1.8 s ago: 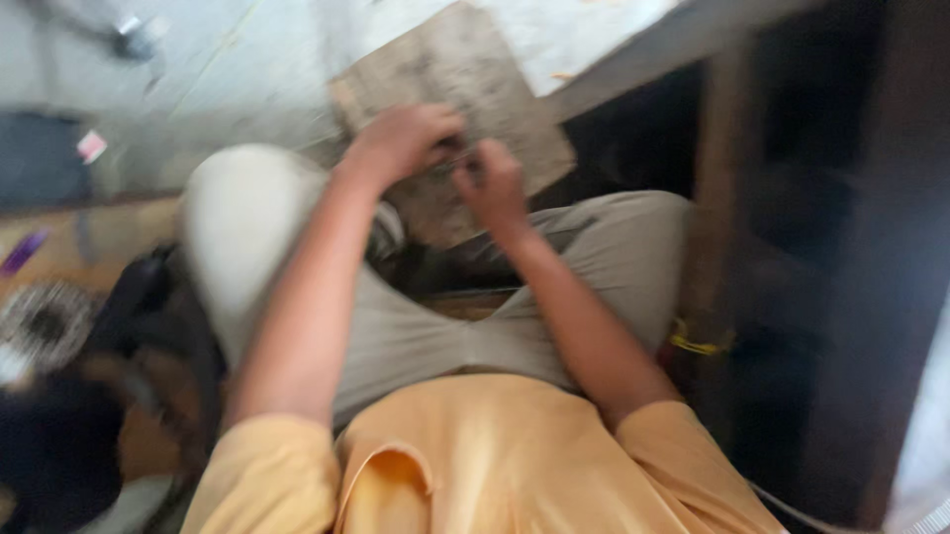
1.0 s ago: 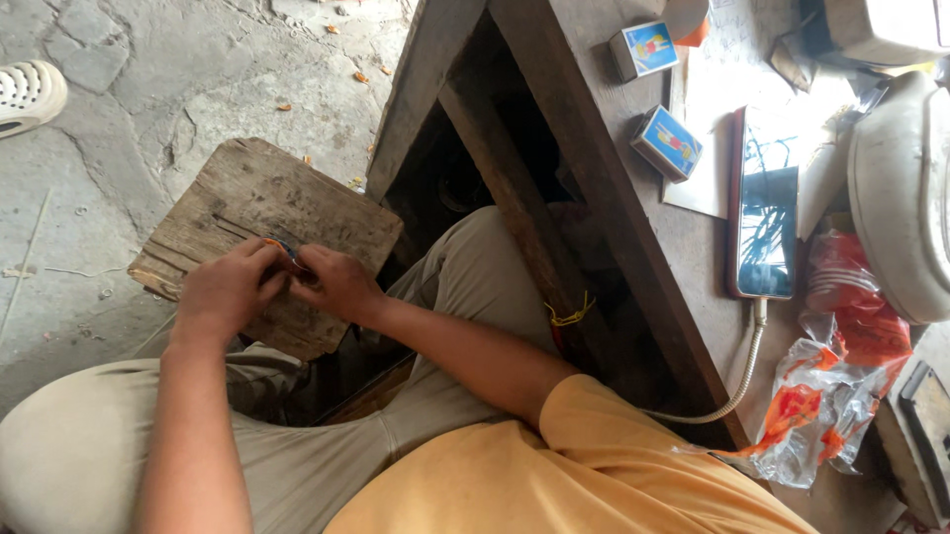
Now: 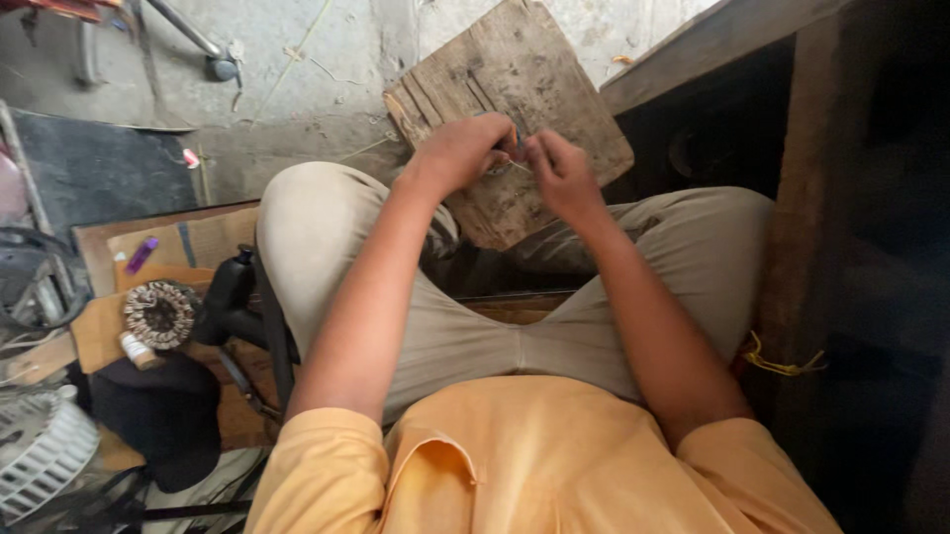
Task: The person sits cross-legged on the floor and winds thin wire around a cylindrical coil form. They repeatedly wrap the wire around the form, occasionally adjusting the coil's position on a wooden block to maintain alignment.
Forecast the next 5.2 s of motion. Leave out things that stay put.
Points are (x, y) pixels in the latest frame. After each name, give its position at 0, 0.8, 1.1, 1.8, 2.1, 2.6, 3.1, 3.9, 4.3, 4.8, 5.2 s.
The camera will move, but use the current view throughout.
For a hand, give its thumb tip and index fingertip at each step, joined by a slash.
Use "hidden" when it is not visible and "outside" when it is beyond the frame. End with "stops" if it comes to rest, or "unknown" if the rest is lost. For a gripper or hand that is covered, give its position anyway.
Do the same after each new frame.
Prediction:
ring-shaped stator with orange copper windings: (508, 148) (506, 142) (497, 139) (501, 140) (501, 140) (497, 144) (498, 141) (495, 155) (494, 156) (496, 144) (488, 134)
thin white binding string: (520, 165) (516, 153) (530, 164) (513, 162) (515, 164) hidden hidden (539, 133) (548, 140) (547, 141) (522, 120)
left hand: (503, 157)/(504, 145) (513, 166)/(512, 141) (511, 173)/(505, 146) (504, 171)/(502, 117) (501, 168)/(506, 115) (502, 170)/(507, 126) (507, 169)/(502, 122) (508, 141)/(509, 127) (508, 136)/(509, 124) (504, 116)/(509, 100) (486, 92)/(485, 78)
right hand: (531, 143)/(534, 153) (527, 144)/(526, 154) (573, 127)/(562, 141) (519, 165)/(534, 184) (524, 164)/(535, 180) (515, 128)/(505, 154) (529, 119)/(519, 143) (554, 118)/(554, 92) (586, 110)/(578, 88) (591, 191)/(561, 185) (566, 199)/(556, 189)

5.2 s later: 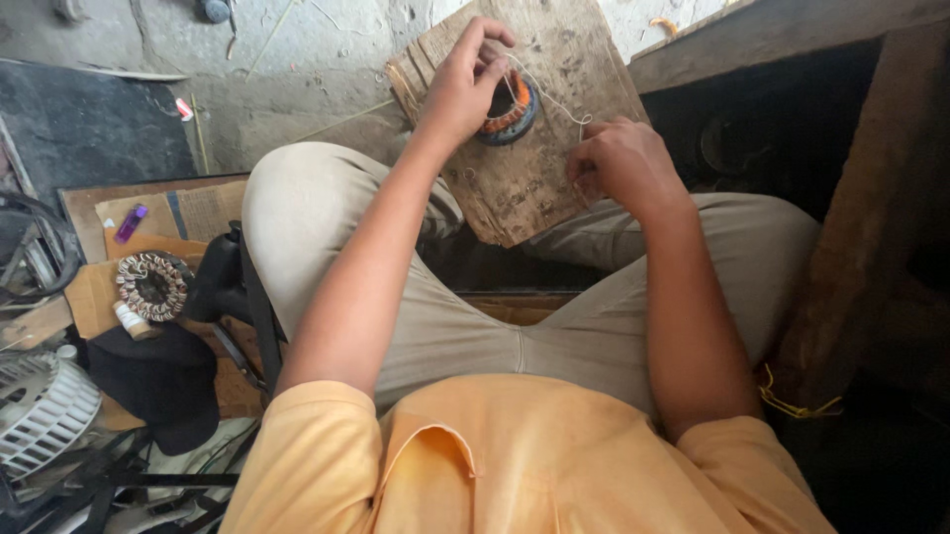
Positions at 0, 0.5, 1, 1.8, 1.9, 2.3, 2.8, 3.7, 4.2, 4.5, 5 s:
ring-shaped stator with orange copper windings: (506, 110) (495, 94) (501, 113) (495, 111) (493, 108) (501, 100) (531, 145) (535, 157) (515, 158) stops
thin white binding string: (546, 96) (546, 112) (615, 85) (613, 58) (609, 54) (633, 57) (643, 99) (568, 94) (562, 108) (556, 102) (543, 103)
left hand: (508, 61)/(508, 45) (476, 41)/(478, 23) (486, 49)/(524, 5) (505, 51)/outside (501, 46)/outside (497, 26)/outside (553, 75)/(562, 66) (542, 90)/(550, 86) (560, 89)/(565, 90) (520, 100)/(544, 98) (525, 135)/(542, 90)
right hand: (585, 187)/(576, 176) (591, 113)/(600, 112) (715, 51)/(701, 38) (790, 40)/(756, 44) (783, 37)/(759, 30) (804, 29)/(801, 6) (777, 13)/outside (574, 164)/(567, 129) (533, 191)/(554, 143) (538, 187)/(557, 148) (576, 149)/(562, 130)

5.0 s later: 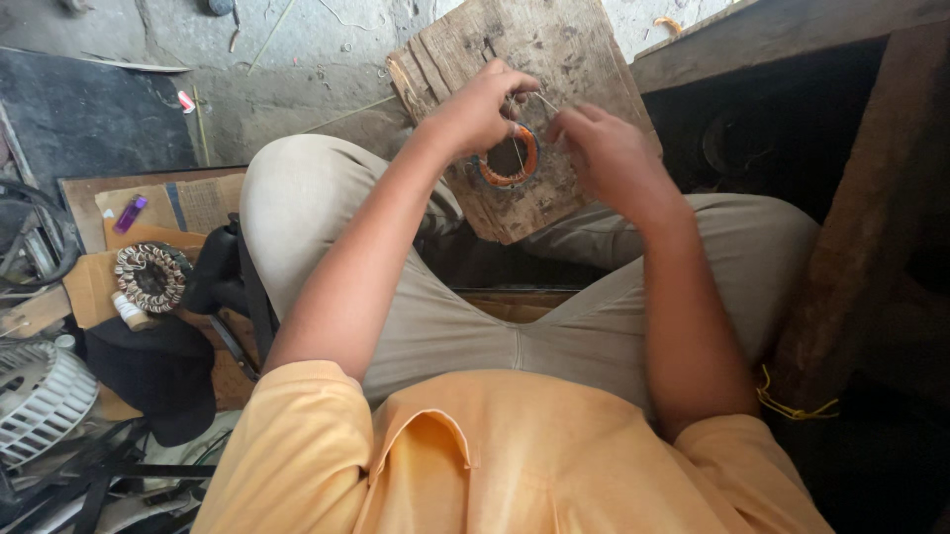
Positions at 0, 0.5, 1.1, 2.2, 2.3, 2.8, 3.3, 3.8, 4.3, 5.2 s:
ring-shaped stator with orange copper windings: (508, 154) (509, 156) (536, 147) (522, 134) stops
thin white binding string: (540, 99) (534, 97) hidden (551, 104) (554, 105) (551, 108) (549, 111) (553, 111) (558, 112) (561, 113)
left hand: (522, 132)/(540, 88) (515, 130)/(501, 98) (540, 122)/(541, 124) (528, 139)/(527, 135) (520, 144)/(527, 141) (508, 144)/(520, 139) (500, 149)/(502, 148) (514, 142)/(513, 138) stops
right hand: (572, 145)/(558, 126) (543, 161)/(545, 133) (542, 168)/(549, 145) (560, 149)/(563, 140) (562, 146)/(564, 138) (581, 147)/(564, 131) (585, 146)/(567, 129) (579, 141)/(567, 129) (582, 127)/(580, 106) (580, 124)/(584, 118)

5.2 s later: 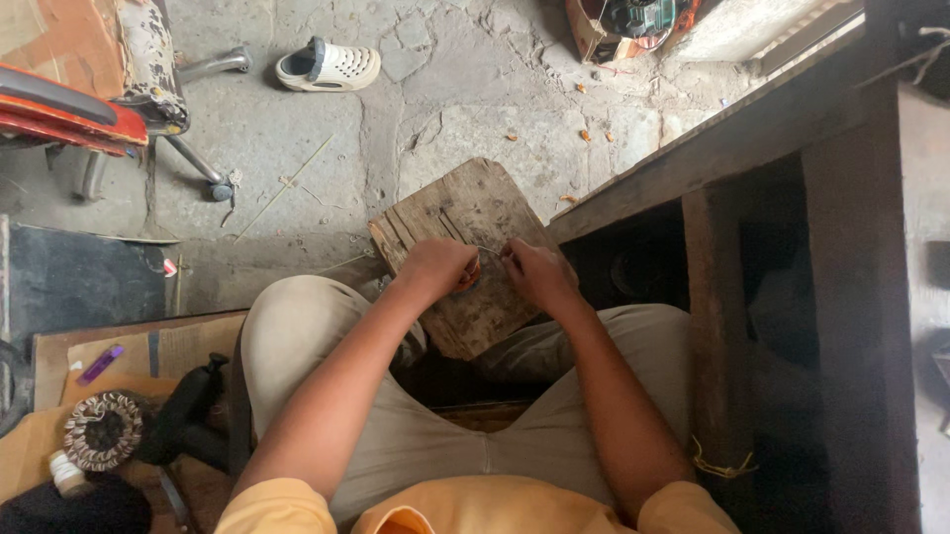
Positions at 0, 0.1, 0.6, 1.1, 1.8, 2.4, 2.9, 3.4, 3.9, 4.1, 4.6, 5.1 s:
ring-shaped stator with orange copper windings: (465, 270) (464, 271) (466, 271) (468, 270) (462, 267) (455, 259) (453, 250) (454, 252) stops
thin white binding string: (491, 252) (491, 251) (491, 257) (479, 260) (482, 271) (477, 293) (468, 276) (468, 279) (474, 310) (476, 314) (476, 315) (461, 296)
left hand: (462, 275)/(459, 274) (462, 276)/(460, 274) (462, 273)/(461, 268) (462, 275)/(462, 265) (460, 265)/(460, 258) (458, 249)/(456, 240) (455, 238)/(452, 231) (457, 241)/(453, 232) (458, 244)/(454, 235) stops
right hand: (506, 259)/(509, 255) (506, 258)/(510, 254) (498, 270)/(504, 263) (479, 290)/(480, 275) (489, 276)/(488, 267) (479, 290)/(482, 292) (470, 274)/(475, 288) (469, 271)/(477, 282) (467, 274)/(478, 282) (469, 271)/(483, 281) (470, 269)/(485, 280) (463, 284)/(465, 298)

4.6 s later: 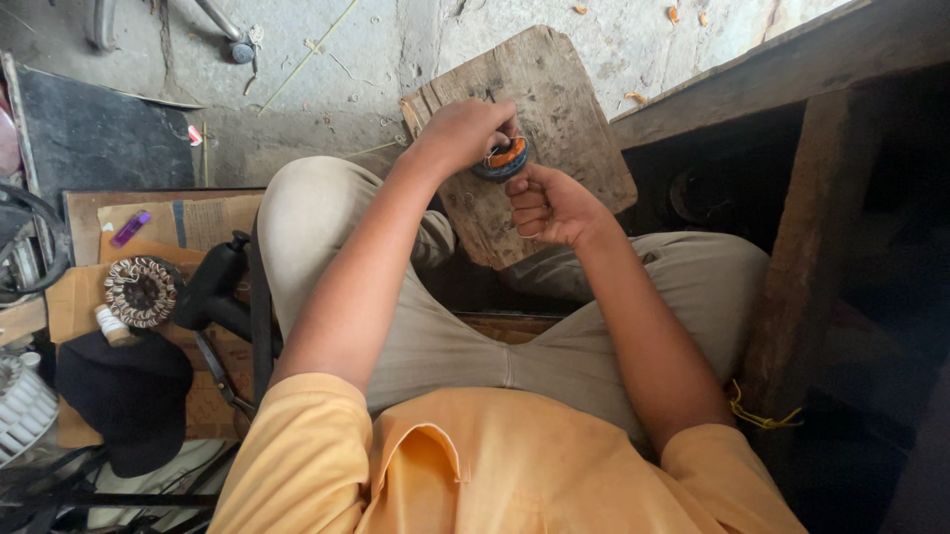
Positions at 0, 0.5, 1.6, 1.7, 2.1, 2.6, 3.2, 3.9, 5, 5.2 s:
ring-shaped stator with orange copper windings: (502, 156) (501, 158) (501, 160) (501, 160) (501, 164) (503, 170) stops
thin white binding string: (518, 227) (503, 204) (511, 196) (511, 196) (505, 215) (504, 214) (506, 191) (509, 182) stops
right hand: (517, 174)/(534, 188) (507, 190)/(508, 206) (513, 182)/(522, 196) (512, 181)/(521, 196) (500, 192)/(505, 205) (497, 196)/(510, 210) (498, 199)/(518, 210) (512, 192)/(529, 185) (506, 168)/(510, 169) (546, 154)/(531, 160)

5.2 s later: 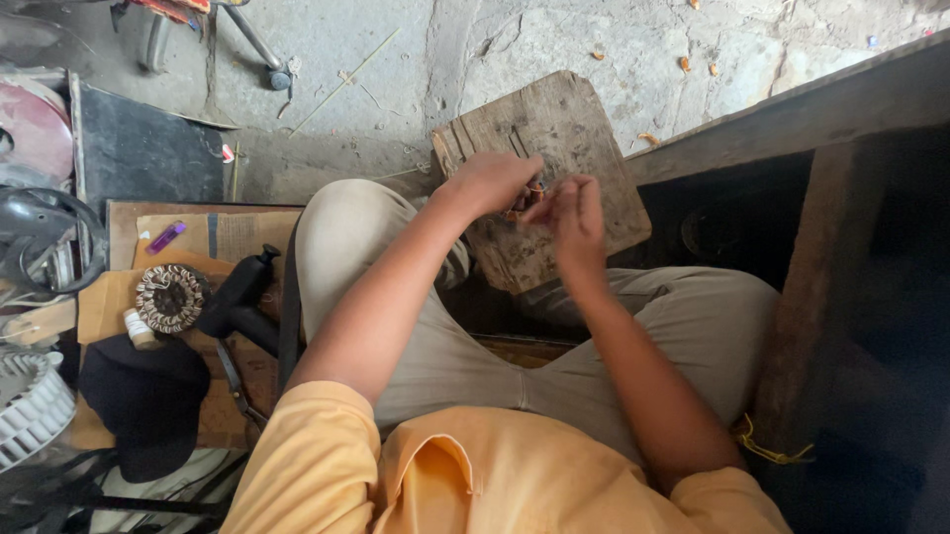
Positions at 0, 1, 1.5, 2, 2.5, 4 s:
thin white binding string: (531, 203) (507, 238) (519, 224) (536, 215) (526, 232) (541, 231)
left hand: (523, 180)/(522, 175) (525, 195)/(526, 180) (527, 199)/(528, 183) (531, 206)/(533, 195) (530, 203)/(535, 198) (538, 198)/(538, 172)
right hand: (567, 184)/(552, 190) (508, 264)/(530, 263) (515, 230)/(525, 240) (547, 208)/(545, 234) (572, 221)/(559, 249) (555, 218)/(544, 227)

